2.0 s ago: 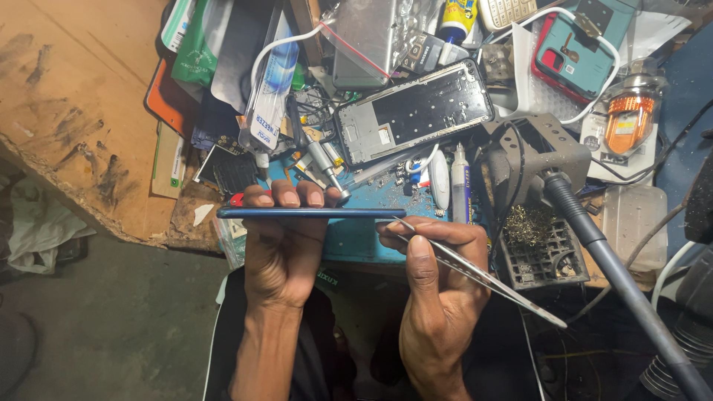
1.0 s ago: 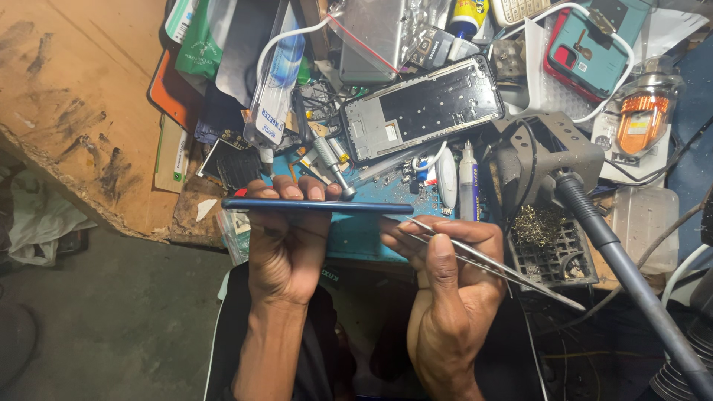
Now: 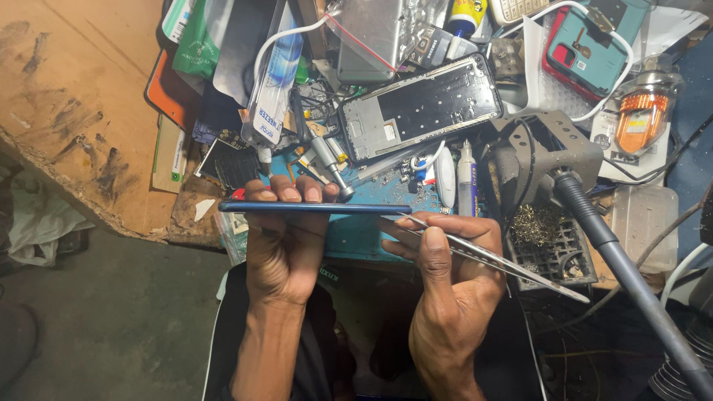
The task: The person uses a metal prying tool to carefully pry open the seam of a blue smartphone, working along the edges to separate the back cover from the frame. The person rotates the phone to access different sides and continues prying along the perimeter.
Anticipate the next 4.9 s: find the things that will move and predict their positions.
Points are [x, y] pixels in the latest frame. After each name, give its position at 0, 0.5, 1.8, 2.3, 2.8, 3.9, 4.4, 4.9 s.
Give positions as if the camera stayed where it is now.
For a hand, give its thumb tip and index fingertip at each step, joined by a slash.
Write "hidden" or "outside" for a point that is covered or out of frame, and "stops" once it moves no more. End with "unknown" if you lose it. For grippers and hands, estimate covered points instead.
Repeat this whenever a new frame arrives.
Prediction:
metal tweezers: [496, 261] [494, 257] [465, 265] [461, 259] [461, 255] [463, 247] [472, 245] [486, 251]
right hand: [433, 228]/[432, 222] [422, 226]/[425, 226] [389, 234]/[396, 227] [386, 232]/[391, 225] [393, 232]/[394, 223] [402, 228]/[400, 223] [412, 228]/[413, 221] [420, 228]/[420, 223]

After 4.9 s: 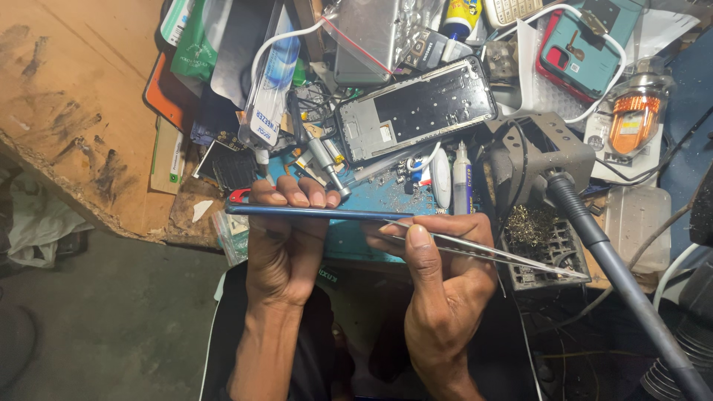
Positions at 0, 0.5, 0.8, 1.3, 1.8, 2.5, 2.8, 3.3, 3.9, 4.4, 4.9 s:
metal tweezers: [485, 252] [483, 251] [483, 250] [482, 248] [487, 257] [476, 259] [468, 262] [470, 255] [468, 227] [468, 231] [472, 254]
left hand: [268, 223]/[277, 206] [268, 224]/[278, 207] [268, 222]/[278, 207] [268, 223]/[278, 206] [269, 224]/[279, 207] [273, 224]/[280, 207] [276, 224]/[283, 207] [274, 224]/[283, 207] [274, 229]/[284, 209] [275, 230]/[287, 209] [255, 228]/[219, 156]
right hand: [418, 229]/[419, 224] [416, 230]/[417, 227] [415, 230]/[415, 225] [415, 229]/[415, 227] [413, 229]/[415, 225] [395, 232]/[402, 225] [387, 233]/[395, 225] [387, 230]/[392, 221] [388, 224]/[389, 218] [386, 227]/[388, 223] [385, 232]/[389, 227]

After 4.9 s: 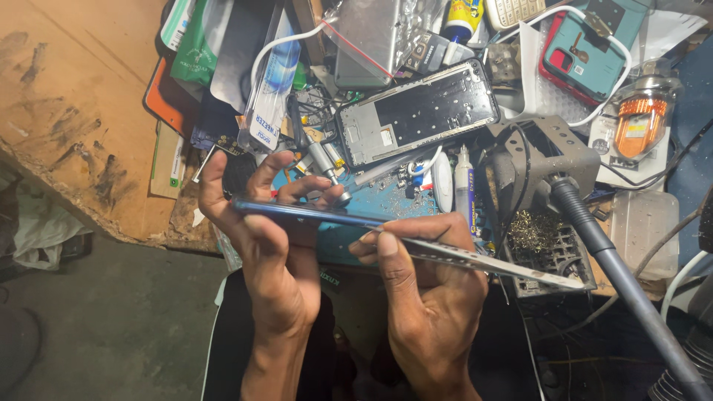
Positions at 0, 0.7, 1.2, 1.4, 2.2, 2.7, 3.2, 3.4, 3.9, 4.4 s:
metal tweezers: [475, 260] [459, 256] [464, 263] [469, 262] [494, 264] [500, 251] [492, 250] [495, 252] [494, 258] [497, 263]
left hand: [254, 233]/[219, 159] [299, 207]/[253, 182] [301, 207]/[262, 185] [298, 206]/[264, 186] [293, 201]/[261, 189] stops
right hand: [385, 236]/[390, 231] [377, 243]/[375, 238] [387, 242]/[390, 234] [392, 241]/[397, 234] [415, 231]/[423, 229] [411, 225]/[418, 225] [412, 231]/[416, 227] [416, 229]/[423, 227] [417, 231]/[426, 229] [421, 234]/[430, 231]

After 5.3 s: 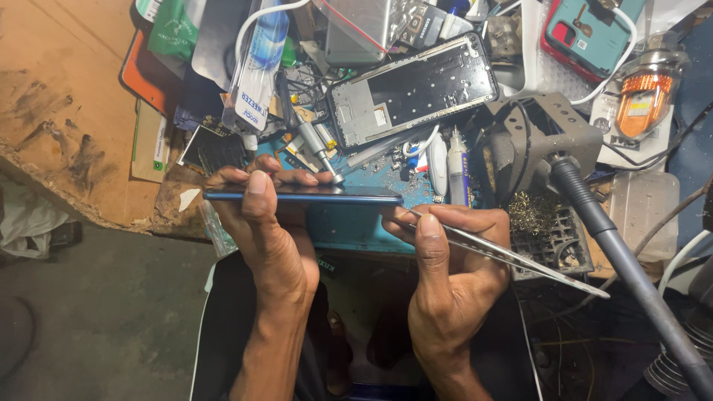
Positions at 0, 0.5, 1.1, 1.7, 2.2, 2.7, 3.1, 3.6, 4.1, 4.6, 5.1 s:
blue smartphone: [303, 195] [302, 195] [301, 194] [301, 195] [299, 194] [294, 193] [294, 195] [292, 196] [295, 197] [288, 197] [281, 199]
metal tweezers: [504, 255] [499, 253] [503, 254] [498, 249] [497, 239] [487, 237] [486, 240] [487, 243] [486, 245] [479, 248] [471, 253]
left hand: [261, 178]/[247, 172] [255, 179]/[245, 173] [253, 178]/[244, 172] [253, 175]/[244, 172] [245, 173]/[250, 166] [235, 173]/[253, 168] [236, 174]/[251, 166] [234, 175]/[250, 169] [234, 174]/[257, 172] [228, 174]/[269, 168] [210, 180]/[243, 172]
right hand: [428, 218]/[436, 215] [430, 219]/[438, 213] [432, 219]/[442, 214] [425, 217]/[431, 213] [423, 211]/[427, 209] [419, 211]/[410, 212] [418, 213]/[408, 215] [415, 214]/[408, 215] [416, 218]/[406, 219] [409, 216]/[404, 221] [406, 229]/[398, 231]

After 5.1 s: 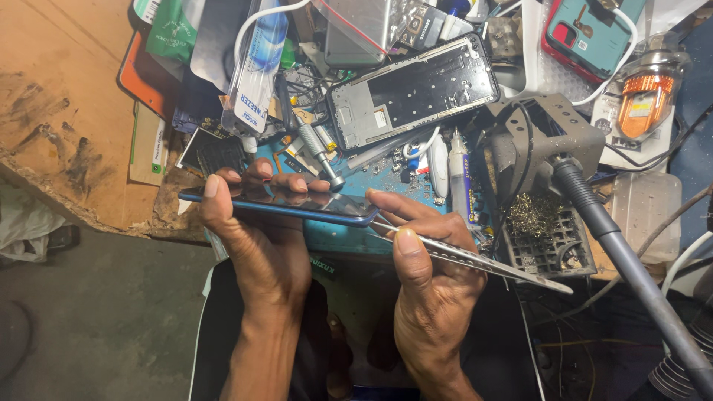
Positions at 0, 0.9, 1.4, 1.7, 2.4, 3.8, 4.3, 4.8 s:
metal tweezers: [471, 257] [467, 253] [467, 251] [470, 248] [476, 235] [489, 252] [494, 256] [485, 256]
left hand: [207, 184]/[240, 176] [196, 183]/[239, 178] [195, 184]/[238, 176] [200, 181]/[246, 178] [203, 181]/[242, 177] [212, 179]/[244, 178] [225, 180]/[263, 179] [222, 180]/[272, 177]
right hand: [405, 234]/[397, 235] [402, 230]/[394, 229] [403, 225]/[395, 225] [406, 224]/[393, 215] [397, 217]/[380, 217] [421, 229]/[393, 226] [420, 230]/[423, 218] [404, 235]/[410, 226]

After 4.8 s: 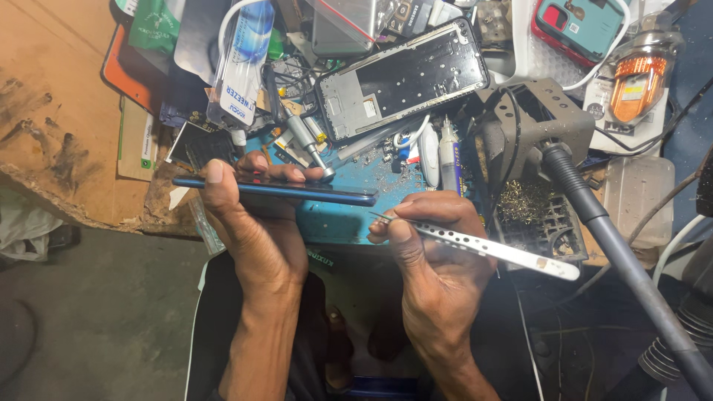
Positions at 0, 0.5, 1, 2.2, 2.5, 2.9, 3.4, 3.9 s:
blue smartphone: [275, 190] [274, 188] [273, 190] [272, 188] [282, 187] [286, 187] [291, 189] [290, 190]
metal tweezers: [475, 244] [473, 244] [469, 244] [479, 229] [479, 231] [479, 246] [495, 250] [495, 243]
left hand: [206, 171]/[260, 168] [201, 171]/[248, 172] [200, 170]/[238, 178] [204, 165]/[250, 166] [228, 161]/[228, 161] [237, 166]/[227, 165] [247, 168]/[229, 167] [247, 169]/[230, 166]
right hand: [393, 224]/[399, 215] [390, 222]/[394, 214] [393, 223]/[401, 209] [395, 207]/[399, 195] [398, 203]/[399, 192] [399, 207]/[400, 199] [416, 216]/[411, 206] [411, 213]/[407, 205]

